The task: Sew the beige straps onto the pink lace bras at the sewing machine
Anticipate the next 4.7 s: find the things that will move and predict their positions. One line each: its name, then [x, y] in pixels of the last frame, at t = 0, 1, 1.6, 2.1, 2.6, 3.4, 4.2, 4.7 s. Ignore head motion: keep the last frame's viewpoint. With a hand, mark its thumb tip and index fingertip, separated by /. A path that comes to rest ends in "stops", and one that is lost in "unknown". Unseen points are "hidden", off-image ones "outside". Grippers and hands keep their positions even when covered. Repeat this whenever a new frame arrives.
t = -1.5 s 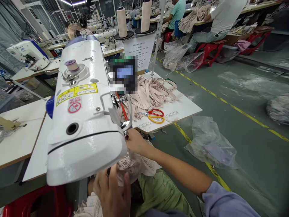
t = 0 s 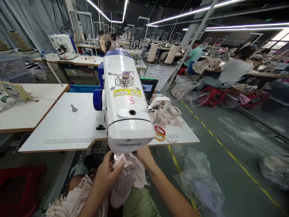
pink lace bra: [129, 176] [132, 178] [136, 178] [136, 184] [132, 197] [139, 178] [138, 177] [138, 184]
beige strap: hidden [165, 159] [132, 182] [132, 182] [132, 187] [129, 187] [129, 182] [134, 179]
left hand: [123, 162]/[119, 155] [104, 172]/[100, 168] [129, 185]/[127, 179] [128, 186]/[128, 191] [124, 188]/[126, 189] [128, 181]/[126, 185] [126, 178]/[130, 178] [129, 184]/[133, 183]
right hand: [129, 140]/[129, 141] [188, 146]/[186, 151] [133, 184]/[134, 182] [133, 186]/[131, 186] [136, 190]/[135, 188] [132, 192]/[132, 201] [132, 185]/[127, 185] [136, 176]/[134, 180]

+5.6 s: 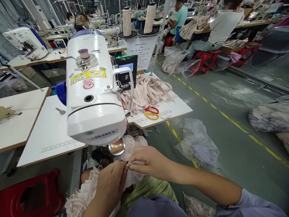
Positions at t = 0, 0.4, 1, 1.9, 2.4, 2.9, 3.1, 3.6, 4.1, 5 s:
pink lace bra: [134, 166] [131, 162] [130, 159] [129, 162] [132, 157] [133, 156] [133, 155] [131, 157] [126, 169] [127, 171]
beige strap: [129, 164] [119, 146] [120, 145] hidden hidden hidden hidden hidden [134, 139] [119, 163]
left hand: [126, 167]/[126, 173] [113, 157]/[116, 151] [111, 158]/[116, 148] [110, 160]/[117, 147] [112, 155]/[116, 145] [112, 155]/[116, 146] [112, 154]/[117, 145] [110, 156]/[114, 147] [116, 162]/[121, 163] [111, 168]/[114, 170]
right hand: [131, 168]/[129, 168] [122, 147]/[127, 150] [121, 145]/[124, 147] [127, 146]/[120, 138] [123, 137]/[115, 133] [123, 137]/[115, 134] [123, 137]/[116, 133] [121, 139]/[115, 133] [127, 157]/[129, 160] [115, 171]/[115, 169]

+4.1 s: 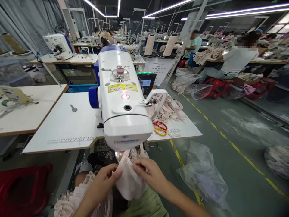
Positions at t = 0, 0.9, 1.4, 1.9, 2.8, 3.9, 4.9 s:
pink lace bra: [130, 178] [128, 181] [133, 182] [139, 178] [130, 177] [131, 175] [139, 173]
red and yellow scissors: [159, 128] [159, 128] [159, 128] [159, 128] [136, 186] [137, 189] [156, 126]
beige strap: [142, 149] [122, 170] [120, 171] [119, 167] [120, 176] [118, 174] [134, 175]
left hand: [122, 168]/[125, 171] [113, 174]/[115, 177] [119, 173]/[122, 178] [121, 170]/[118, 180] [120, 174]/[123, 180] [117, 169]/[117, 180] [130, 178]/[128, 186]
right hand: [133, 166]/[134, 170] [117, 178]/[116, 176] [122, 172]/[120, 166] [153, 137]/[148, 134] [138, 193]/[133, 179] [137, 192]/[132, 179] [140, 200]/[128, 177]

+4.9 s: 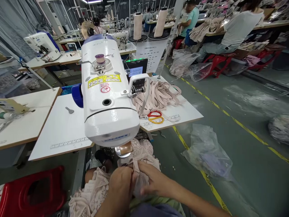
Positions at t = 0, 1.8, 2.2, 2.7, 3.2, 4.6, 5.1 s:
pink lace bra: [141, 166] [137, 152] [133, 154] [138, 153] [135, 154] [144, 161] [143, 169]
left hand: [132, 172]/[132, 179] [120, 155]/[119, 148] [119, 155]/[118, 149] [124, 154]/[124, 149] [122, 156]/[123, 151] unknown
right hand: [143, 193]/[130, 172] [125, 131]/[126, 132] [125, 131]/[125, 130] [128, 129]/[127, 130] [130, 131]/[130, 132] [148, 160]/[155, 163] [140, 102]/[142, 100]

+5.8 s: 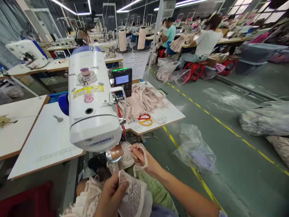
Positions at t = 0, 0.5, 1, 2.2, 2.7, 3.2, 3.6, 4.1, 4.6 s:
pink lace bra: [132, 190] [134, 195] [132, 198] [127, 178] [127, 179] [127, 174] [129, 171] [127, 173] [128, 169]
beige strap: [144, 158] [130, 180] [128, 170] hidden hidden hidden hidden hidden hidden
left hand: [126, 181]/[127, 187] [129, 181]/[126, 178] [130, 180]/[127, 193] [116, 165]/[119, 156] [117, 165]/[120, 158] [116, 160]/[118, 153] [115, 159]/[117, 153] [114, 163]/[116, 154] [114, 163]/[115, 157]
right hand: [135, 145]/[135, 149] [132, 152]/[132, 160] [126, 169]/[125, 173] [121, 142]/[124, 145] unknown

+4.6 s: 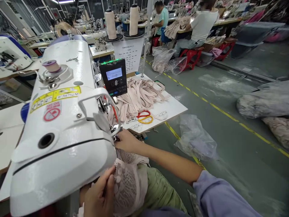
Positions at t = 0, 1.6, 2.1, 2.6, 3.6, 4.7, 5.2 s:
pink lace bra: [129, 183] [131, 171] [133, 170] [132, 168] [121, 172] [142, 191] [130, 192]
beige strap: hidden hidden hidden hidden [114, 157] [126, 173] [66, 203]
left hand: [112, 178]/[114, 169] [124, 175]/[118, 161] [123, 173]/[118, 159] [120, 176]/[114, 163] [102, 174]/[98, 169] [116, 190]/[119, 184] [41, 198]/[42, 216]

